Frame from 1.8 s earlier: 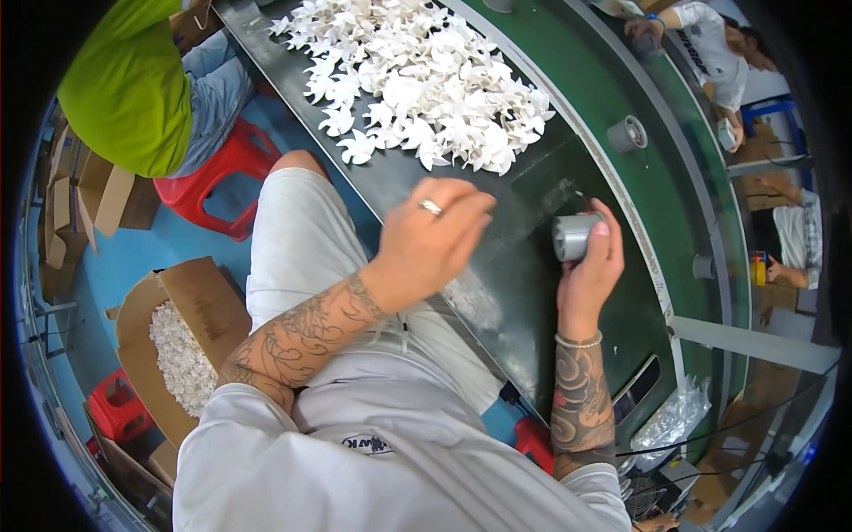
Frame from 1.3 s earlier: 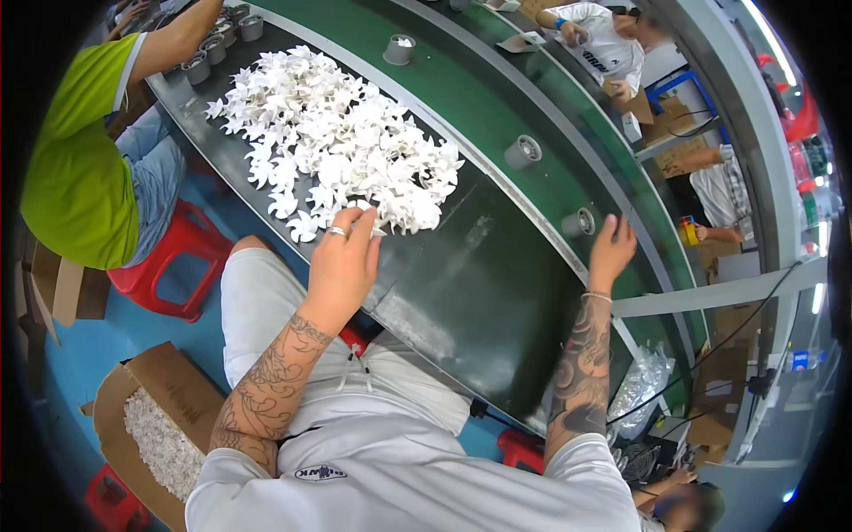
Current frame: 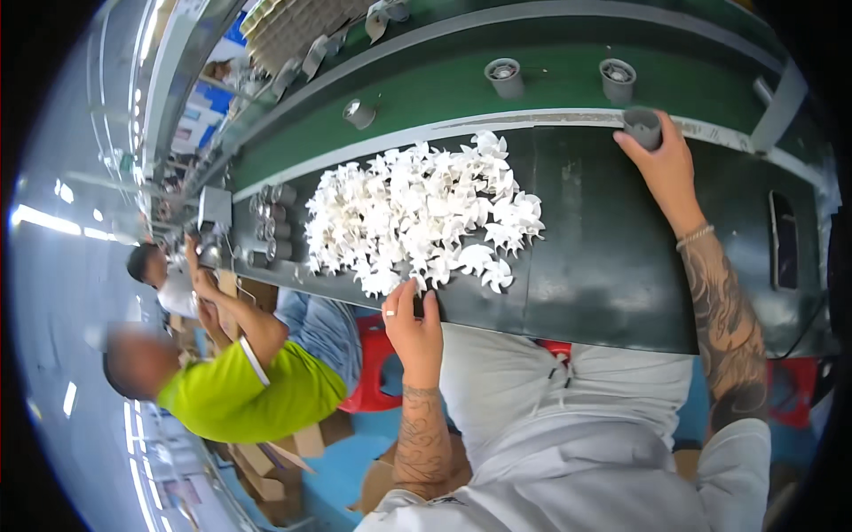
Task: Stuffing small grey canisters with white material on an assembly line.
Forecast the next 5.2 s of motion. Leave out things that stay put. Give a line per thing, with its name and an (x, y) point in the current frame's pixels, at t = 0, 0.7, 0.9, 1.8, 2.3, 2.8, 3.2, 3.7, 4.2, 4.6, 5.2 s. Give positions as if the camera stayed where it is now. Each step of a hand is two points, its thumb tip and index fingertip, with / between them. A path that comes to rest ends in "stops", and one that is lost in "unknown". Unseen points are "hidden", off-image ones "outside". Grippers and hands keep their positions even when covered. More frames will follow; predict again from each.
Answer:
grey plastic canister: (642, 128) (653, 109) (649, 120) (642, 150) (641, 146) (639, 145) (639, 144) (638, 146) (643, 142) (639, 140) (635, 137)
white plastic fan blade: (415, 283) (617, 148) (619, 152) (612, 155) (614, 155) (618, 157) (621, 159) (620, 156) (628, 152) (628, 152) (614, 150)
left hand: (425, 295)/(414, 281) (612, 152)/(604, 137) (609, 160)/(601, 141) (601, 159)/(596, 147) (600, 160)/(594, 155) (603, 163)/(597, 159) (605, 165)/(600, 160) (606, 159)/(591, 147) (609, 156)/(605, 141) (608, 156)/(610, 144) (599, 150)/(595, 143)
right hand: (621, 136)/(642, 114) (615, 134)/(619, 96) (615, 147)/(609, 106) (616, 175)/(596, 127) (616, 172)/(598, 132) (617, 173)/(599, 128) (615, 173)/(599, 124) (615, 170)/(599, 124) (616, 166)/(601, 120) (616, 167)/(602, 120) (621, 172)/(606, 105)

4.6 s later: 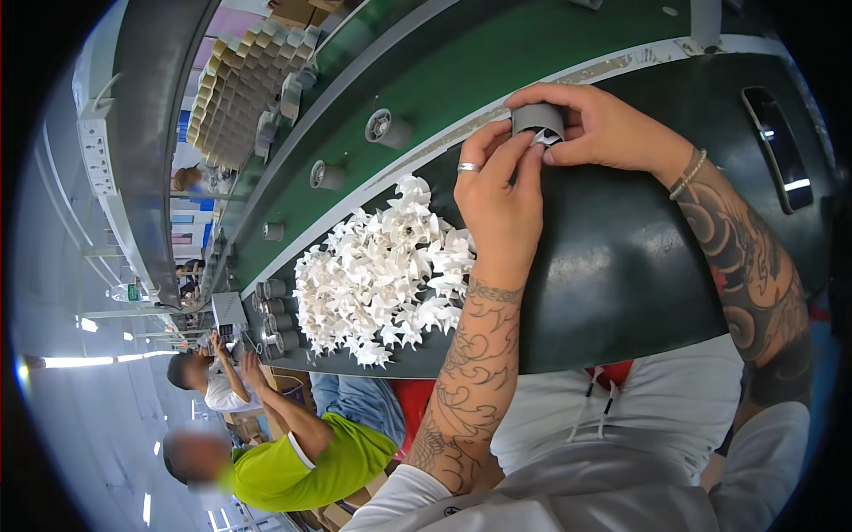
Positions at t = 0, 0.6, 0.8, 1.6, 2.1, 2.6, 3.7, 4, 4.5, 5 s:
grey plastic canister: (537, 124) (535, 121) (537, 121) (516, 116) (499, 126) (489, 135) (306, 89) stops
grey plastic canister: outside outside outside outside outside outside (449, 46) (480, 125) (688, 290) (679, 290)
white plastic fan blade: (543, 137) (534, 140) (537, 145) (522, 141) (502, 150) (489, 142) (298, 81) stops
white plastic fan blade: hidden hidden hidden hidden hidden hidden hidden hidden (472, 309) (494, 324)
left hand: (531, 149)/(526, 133) (518, 147)/(513, 138) (522, 145)/(511, 143) (524, 152)/(499, 130) (541, 163)/(503, 110) (547, 155)/(519, 119) (694, 294)/(698, 281) (591, 356)/(593, 344) (494, 336)/(469, 315) (507, 332)/(490, 320)
right hand: (546, 156)/(511, 109) (548, 163)/(506, 90) (547, 163)/(505, 95) (549, 158)/(504, 88) (554, 166)/(506, 95) (555, 151)/(519, 102) (495, 51)/(463, 24) (535, 130)/(525, 83) (705, 292)/(711, 232) (675, 287)/(694, 231)

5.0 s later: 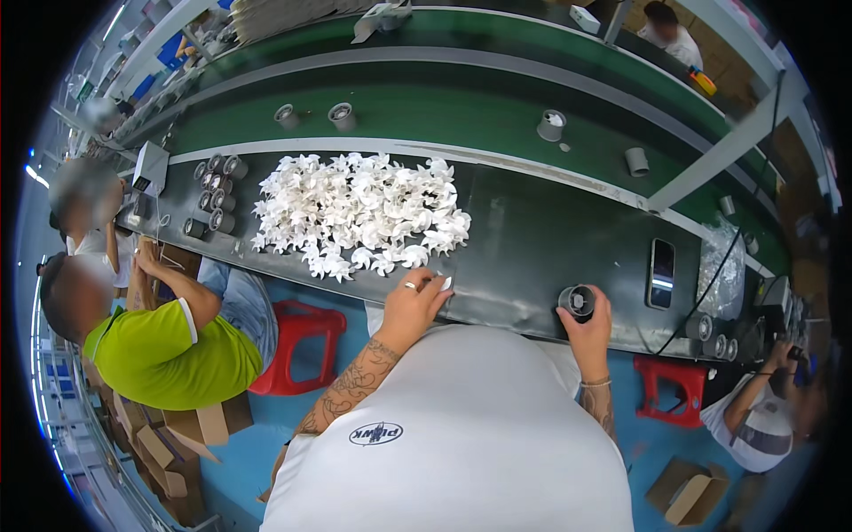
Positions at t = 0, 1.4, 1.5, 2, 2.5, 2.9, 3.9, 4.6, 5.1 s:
grey plastic canister: (576, 302) (532, 331) (532, 330) (529, 318) (513, 293) (567, 232) (547, 149) stops
grey plastic canister: (636, 161) (636, 161) (636, 161) (636, 161) (636, 161) (636, 161) (575, 208) (550, 279) (553, 280)
white plastic fan blade: (445, 283) (515, 343) (516, 341) (515, 333) (511, 300) (568, 232) (545, 144) stops
left hand: (448, 294)/(440, 280) (499, 352)/(507, 340) (500, 351)/(507, 338) (502, 352)/(496, 342) (507, 330)/(492, 315) (481, 303)/(473, 301) (430, 275)/(413, 254) (438, 275)/(427, 262) (449, 271)/(431, 267)
right hand: (563, 312)/(587, 286) (513, 355)/(520, 320) (514, 354)/(520, 320) (517, 353)/(520, 322) (510, 344)/(520, 300) (559, 254)/(577, 226) (595, 222)/(611, 202) (574, 291)/(580, 254) (576, 287)/(601, 263)

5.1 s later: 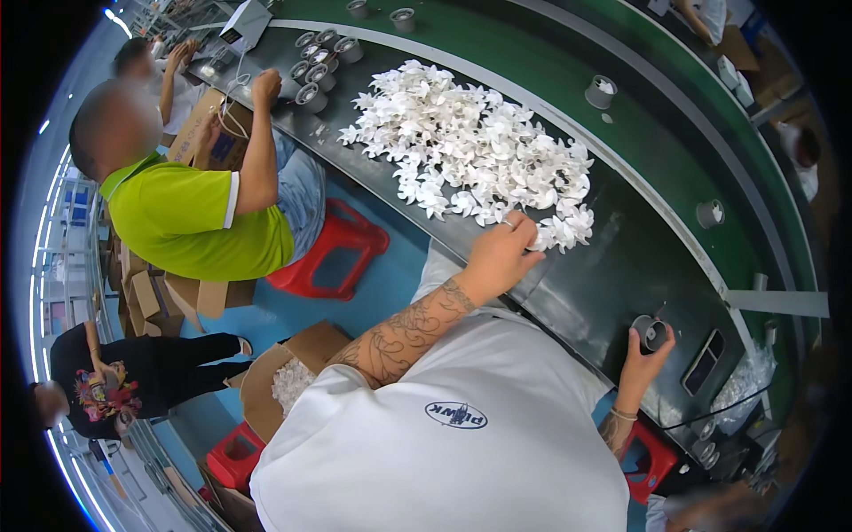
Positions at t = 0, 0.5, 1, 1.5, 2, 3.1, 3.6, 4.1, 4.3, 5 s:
grey plastic canister: (648, 332) (648, 329) (618, 335) (622, 300) (602, 286) (620, 309) (610, 312) (571, 342) (573, 349) (565, 356)
white plastic fan blade: (537, 241) (523, 242) (520, 272) (471, 305) hidden (440, 424) (497, 314) (554, 334) (557, 348) (554, 355)
left hand: (540, 258)/(527, 245) (533, 254)/(531, 239) (523, 261)/(530, 252) (476, 284)/(479, 291) outside (519, 280)/(536, 294) (501, 323)/(504, 304) (539, 337)/(545, 325) (548, 353)/(557, 343) (541, 359)/(535, 350)
right hand: (635, 332)/(667, 323) (639, 322)/(667, 313) (612, 328)/(631, 308) (624, 283)/(629, 261) (601, 283)/(609, 261) (589, 307)/(610, 287) (580, 317)/(609, 293) (537, 363)/(567, 325) (540, 363)/(565, 329) (544, 374)/(559, 338)

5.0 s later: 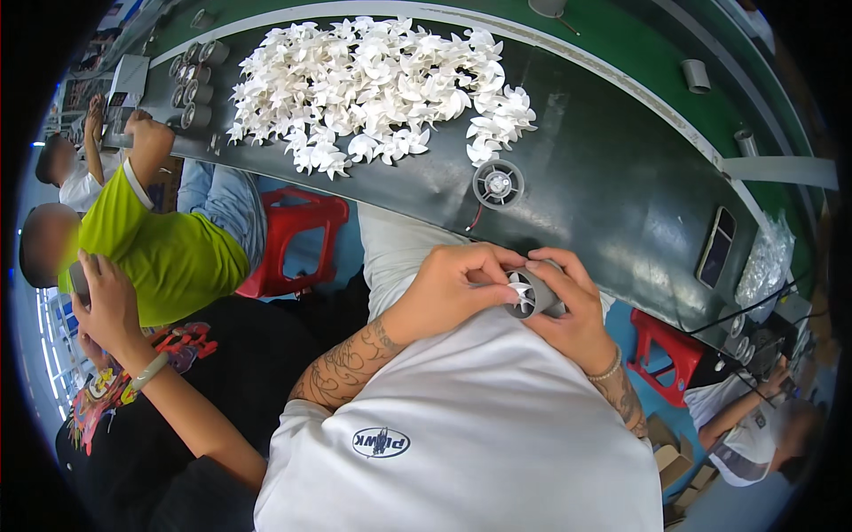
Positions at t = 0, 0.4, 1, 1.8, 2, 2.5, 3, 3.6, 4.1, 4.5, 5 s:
grey plastic canister: (531, 291) (537, 293) (638, 180) stops
grey canister with red wire: (498, 184) (498, 184) (498, 184) (571, 214) (569, 220) (569, 238) (552, 247) (551, 255) (559, 257) (563, 261) (549, 270)
white plastic fan blade: (520, 291) (535, 292) (646, 180) stops
white plastic fan blade: hidden hidden hidden (473, 183) (496, 196) (552, 259) (544, 258) (542, 262) (549, 261) (551, 266) (544, 270)
left hand: (511, 296)/(501, 287) (525, 286)/(508, 275) (462, 177)/(463, 155) (480, 188)/(477, 165) (510, 213)/(497, 182) (531, 270)/(528, 217) (530, 268)/(529, 219) (530, 277)/(533, 231) (529, 277)/(534, 236) (530, 277)/(538, 240) (518, 281)/(533, 249)
right hand: (524, 310)/(524, 265) (527, 306)/(539, 259) (514, 225)/(530, 175) (599, 204)/(578, 186) (598, 205)/(566, 191) (600, 212)/(559, 199) (580, 219)/(541, 203) (582, 227)/(541, 206) (591, 226)/(546, 204) (593, 233)/(553, 209) (586, 226)/(543, 213)

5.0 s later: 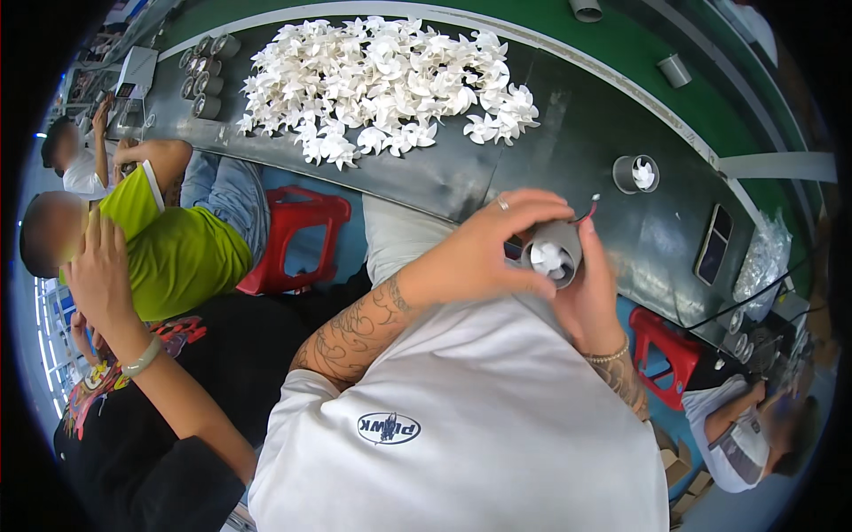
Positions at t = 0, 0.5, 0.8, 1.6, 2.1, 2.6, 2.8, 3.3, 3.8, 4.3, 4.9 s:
grey plastic canister: (635, 174) (635, 174) (635, 174) (616, 131) (588, 71) (588, 71) (556, 10) outside stops
grey canister with red wire: (554, 253) (399, 197) (233, 176) hidden hidden hidden hidden hidden hidden hidden hidden
grey plastic canister: (586, 8) (586, 8) (586, 8) (586, 8) outside (582, 53) (536, 11) (649, 100) (625, 132) (527, 218) (531, 224)
white plastic fan blade: (644, 174) (644, 174) (644, 174) (623, 126) (607, 91) (590, 62) (558, 1) outside stops
white plastic fan blade: hidden hidden hidden hidden hidden hidden hidden hidden (467, 148) (531, 218) (518, 235)
left hand: (522, 269)/(537, 236) (396, 256)/(431, 238) (397, 272)/(401, 225) unknown
right hand: (587, 216)/(546, 206) (647, 187)/(677, 165) (626, 179)/(665, 151) (603, 133)/(631, 108) outside (615, 93)/(613, 77) (550, 55)/(561, 35) (627, 117)/(640, 102) (592, 147)/(606, 117) (519, 239)/(525, 188) (516, 260)/(522, 198)

